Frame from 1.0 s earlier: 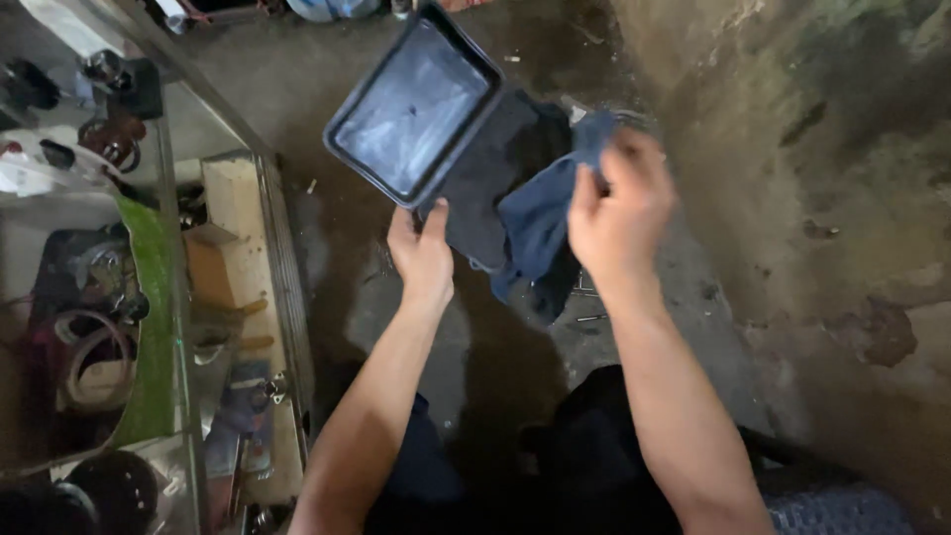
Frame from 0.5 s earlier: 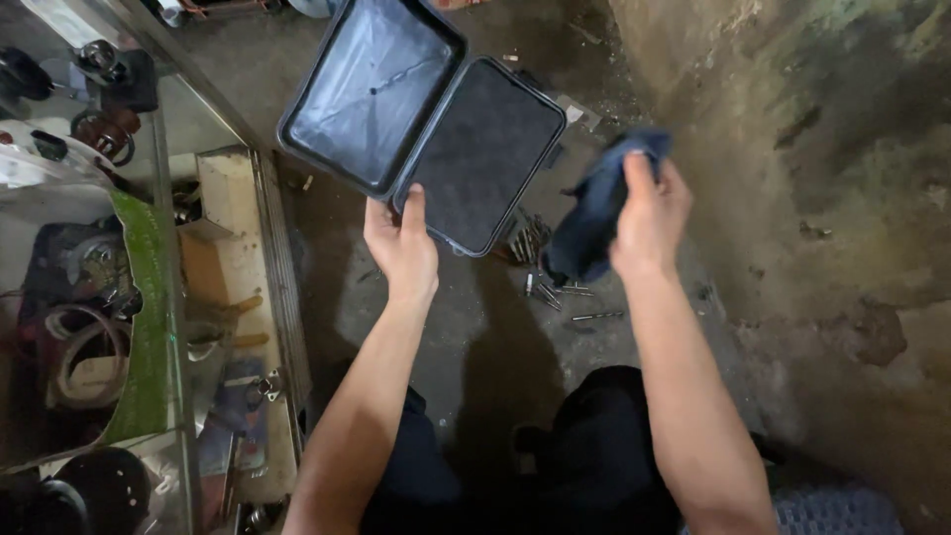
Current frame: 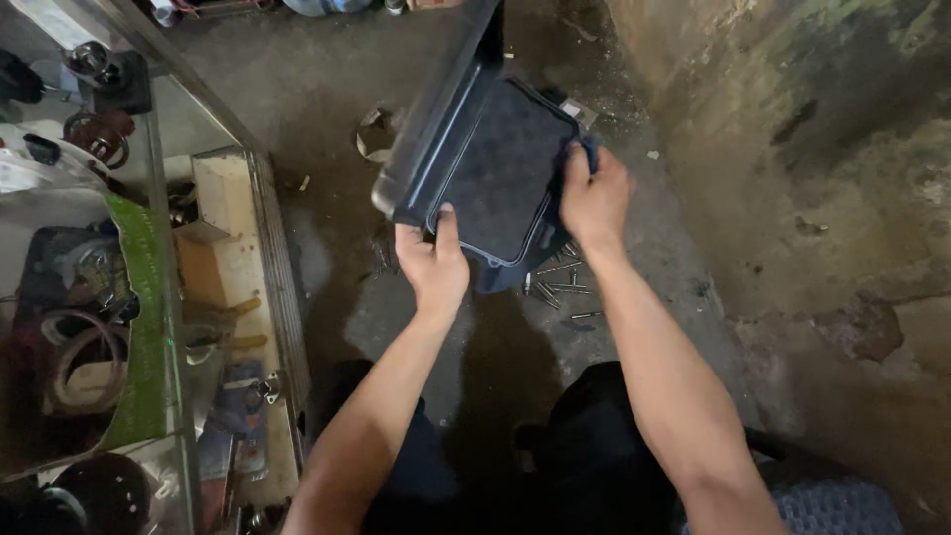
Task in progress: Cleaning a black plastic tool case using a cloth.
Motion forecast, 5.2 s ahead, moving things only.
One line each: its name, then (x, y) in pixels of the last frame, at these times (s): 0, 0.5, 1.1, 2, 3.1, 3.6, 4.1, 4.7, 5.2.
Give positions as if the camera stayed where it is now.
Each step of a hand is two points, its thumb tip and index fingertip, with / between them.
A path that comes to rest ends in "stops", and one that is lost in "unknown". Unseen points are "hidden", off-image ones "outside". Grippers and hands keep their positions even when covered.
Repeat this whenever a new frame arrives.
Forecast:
black plastic tool case: (468, 141) (449, 135) (418, 130) (344, 118) (428, 147) (400, 149) (375, 132) (477, 148) (495, 164)
blue cloth: (547, 226) (546, 221) (529, 235) (486, 287) (477, 252) (489, 232) (472, 255) (622, 176) (622, 206)
left hand: (444, 207)/(435, 194) (432, 201)/(424, 187) (412, 189)/(402, 182) (366, 186)/(354, 177) (433, 201)/(430, 196) (423, 201)/(421, 191) (394, 186)/(386, 180) (436, 188)/(438, 195) (448, 196)/(450, 199)
right hand: (576, 145)/(581, 160) (563, 163)/(572, 175) (561, 172)/(550, 203) (500, 206)/(483, 225) (476, 209)/(480, 230) (460, 215)/(470, 214) (467, 229)/(460, 241) (689, 162)/(634, 133) (706, 157)/(648, 145)

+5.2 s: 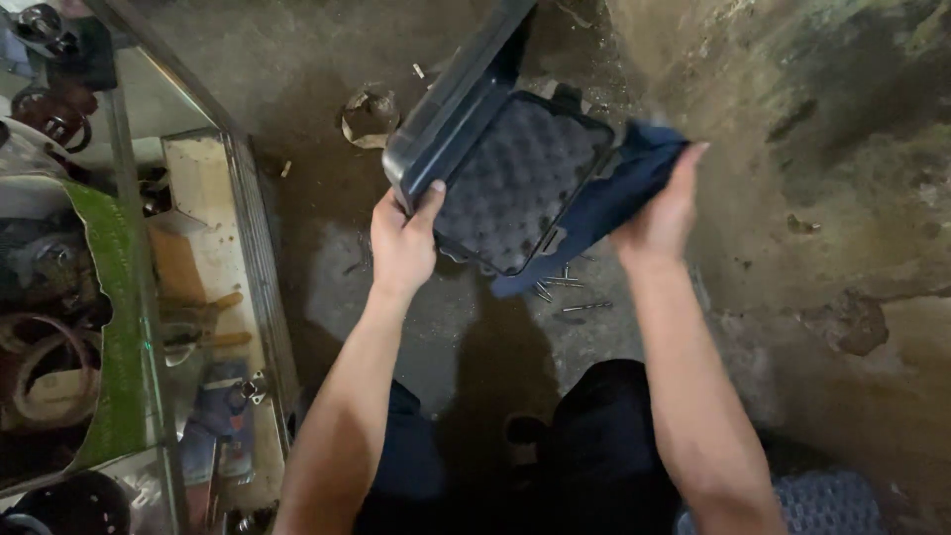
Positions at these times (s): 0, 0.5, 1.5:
black plastic tool case: (483, 149) (512, 179) (520, 221)
blue cloth: (612, 193) (616, 163) (582, 196)
left hand: (434, 182)/(435, 185) (449, 200)/(456, 196) (455, 223)/(468, 229)
right hand: (698, 143)/(639, 131) (678, 139)/(610, 154) (617, 174)/(606, 165)

